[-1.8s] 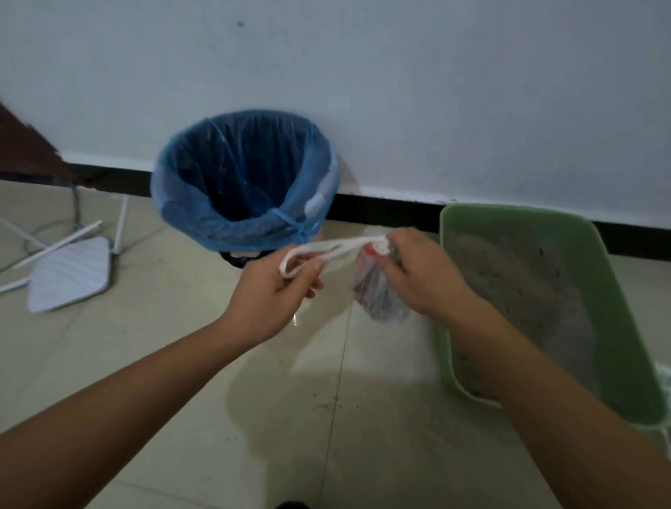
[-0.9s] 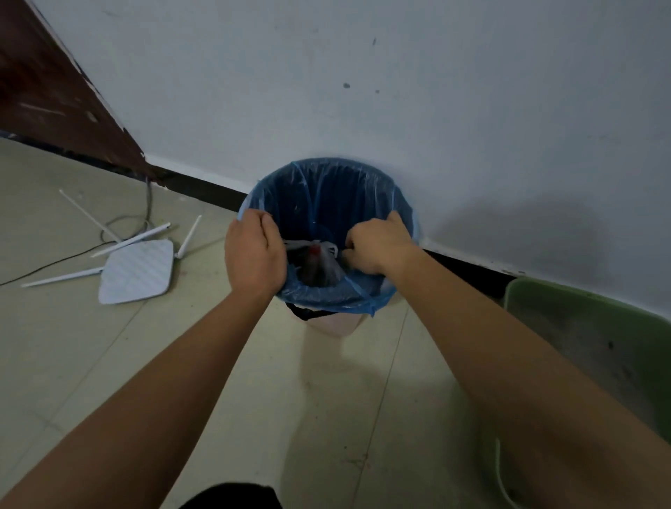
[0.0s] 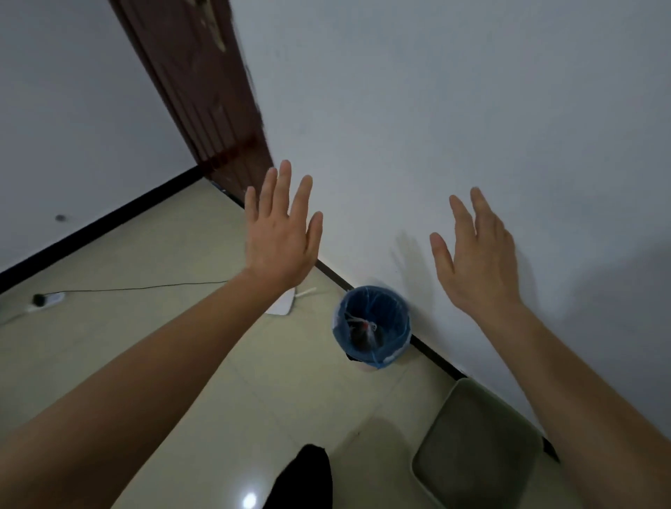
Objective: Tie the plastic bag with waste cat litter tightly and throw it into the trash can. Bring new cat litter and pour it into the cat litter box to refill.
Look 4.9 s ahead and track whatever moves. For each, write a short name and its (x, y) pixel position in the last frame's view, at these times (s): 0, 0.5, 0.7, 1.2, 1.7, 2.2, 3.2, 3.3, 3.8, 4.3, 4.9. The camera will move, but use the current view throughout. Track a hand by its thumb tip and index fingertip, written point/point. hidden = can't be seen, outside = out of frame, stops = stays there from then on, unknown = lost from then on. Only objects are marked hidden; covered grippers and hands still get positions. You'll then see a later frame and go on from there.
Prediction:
left hand: (314, 214)/(302, 181) outside outside outside outside outside outside outside outside outside outside
right hand: (439, 234)/(459, 199) (67, 117)/outside outside outside outside outside outside outside outside outside outside

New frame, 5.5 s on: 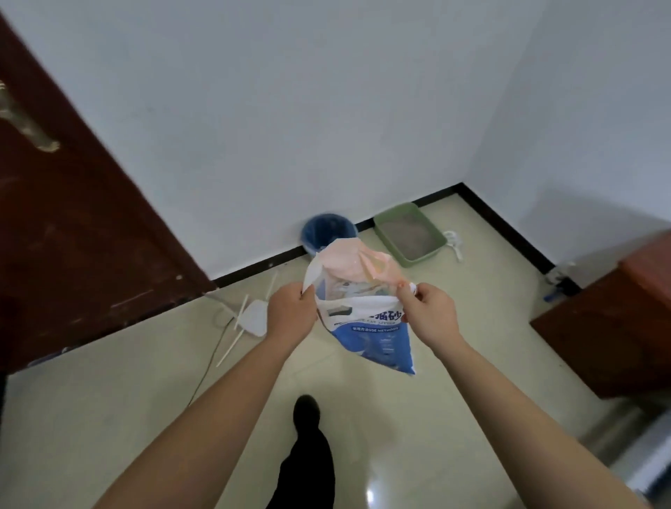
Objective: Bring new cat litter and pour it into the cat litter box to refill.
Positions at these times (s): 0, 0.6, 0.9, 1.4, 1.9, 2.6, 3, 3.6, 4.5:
blue and white cat litter bag: (362, 306) (437, 230) (428, 230) (404, 252) (401, 260) (399, 276) (403, 281) (403, 265) (403, 255)
light blue scoop: hidden hidden hidden (414, 232) (408, 240) hidden hidden (414, 245) (438, 274)
left hand: (307, 285)/(313, 302) (417, 176)/(411, 193) (420, 187)/(415, 202) (396, 230)/(397, 239) (391, 241)/(386, 228) (398, 246)/(397, 246) (400, 253)/(403, 249) (395, 239)/(395, 236) (423, 269)/(418, 259)
right hand: (402, 284)/(406, 310) (481, 195)/(477, 217) (468, 207)/(470, 221) (435, 242)/(433, 251) (428, 251)/(432, 248) (412, 259)/(411, 259) (406, 269)/(405, 269) (422, 248)/(426, 247) (433, 285)/(436, 290)

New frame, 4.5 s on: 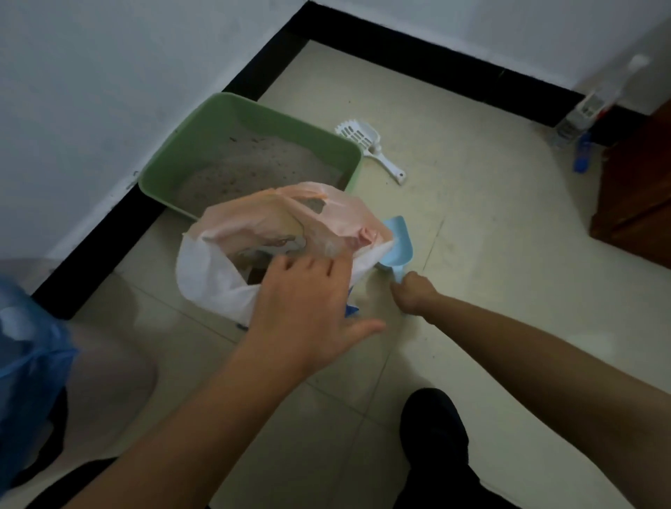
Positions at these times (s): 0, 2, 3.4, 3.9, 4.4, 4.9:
blue and white cat litter bag: (283, 250) hidden (384, 147) (361, 134) (331, 141) (327, 100)

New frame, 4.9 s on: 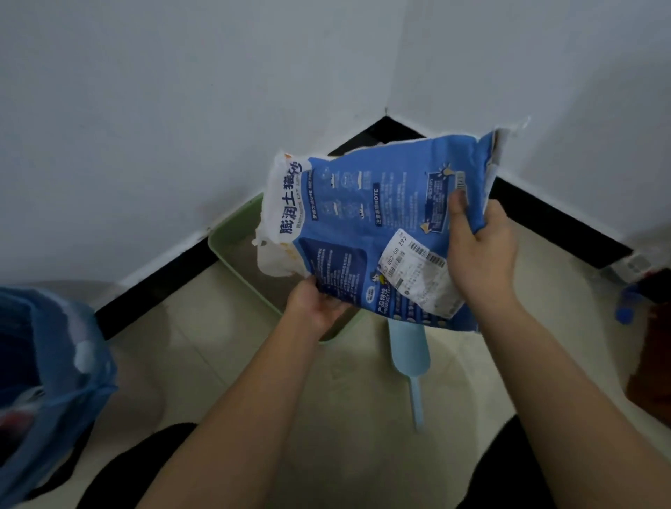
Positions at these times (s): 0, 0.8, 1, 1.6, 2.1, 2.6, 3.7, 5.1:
blue and white cat litter bag: (380, 229) (408, 223) (415, 224) (388, 202) (398, 209) (404, 205) (399, 216) (384, 215)
left hand: (323, 274)/(338, 270) (329, 250)/(350, 249) (335, 252)/(350, 250) (316, 249)/(331, 246) (324, 249)/(345, 249) (334, 236)/(342, 232) (350, 254)/(362, 245) (348, 266)/(333, 250)
right hand: (461, 190)/(458, 220) (482, 190)/(478, 196) (483, 184)/(479, 190) (445, 148)/(445, 163) (450, 156)/(451, 177) (455, 160)/(455, 175) (463, 170)/(465, 189) (438, 170)/(437, 185)

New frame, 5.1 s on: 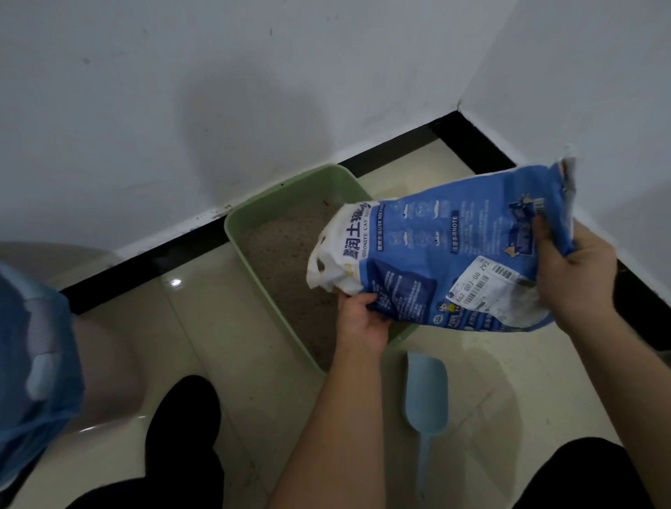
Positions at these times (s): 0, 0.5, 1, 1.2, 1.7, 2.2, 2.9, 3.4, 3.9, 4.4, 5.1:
blue and white cat litter bag: (446, 252) (456, 251) (451, 249) (462, 250) (480, 251) (448, 246) (440, 224) (424, 224) (451, 232) (444, 240) (431, 239)
left hand: (383, 298)/(368, 270) (371, 278)/(367, 262) (359, 277)/(360, 261) (314, 278)/(353, 263) (349, 261)/(359, 254) (332, 282)/(343, 277) (327, 273)/(357, 267) (386, 271)/(375, 259) (398, 278)/(393, 269) (386, 283)/(391, 282) (393, 263)/(401, 269)
right hand: (541, 219)/(532, 237) (561, 221)/(550, 244) (561, 218)/(552, 238) (576, 221)/(566, 228) (600, 227)/(585, 237) (556, 217)/(547, 237) (558, 184)/(552, 211) (515, 193)/(506, 166) (563, 199)/(547, 217) (545, 204)/(535, 220) (544, 208)/(534, 225)

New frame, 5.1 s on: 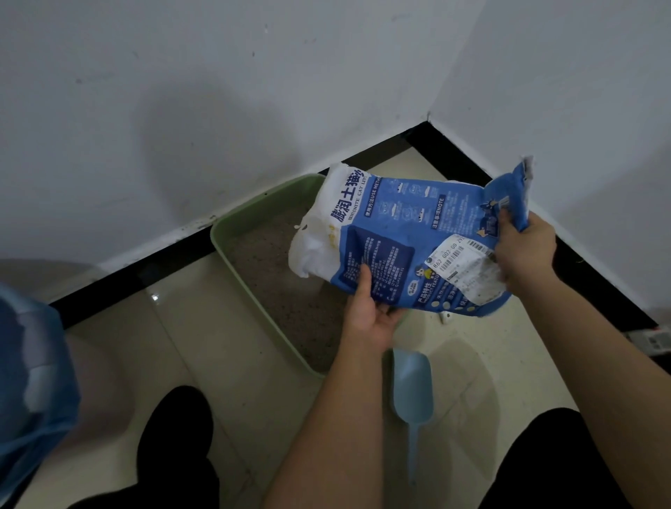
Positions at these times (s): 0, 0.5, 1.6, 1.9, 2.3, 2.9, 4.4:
blue and white cat litter bag: (409, 239) (410, 239) (366, 261) (367, 272) (383, 273) (427, 238) (385, 236)
left hand: (375, 263)/(382, 269) (367, 260)/(375, 259) (314, 278)/(320, 279) (311, 282)/(321, 280) (318, 302)/(324, 294) (359, 301)/(357, 291) (426, 268)/(339, 211)
right hand: (505, 207)/(498, 223) (512, 204)/(507, 222) (424, 217)/(416, 219) (426, 227)/(416, 230) (462, 220)/(448, 218) (521, 193)/(504, 192) (420, 185)/(423, 167)

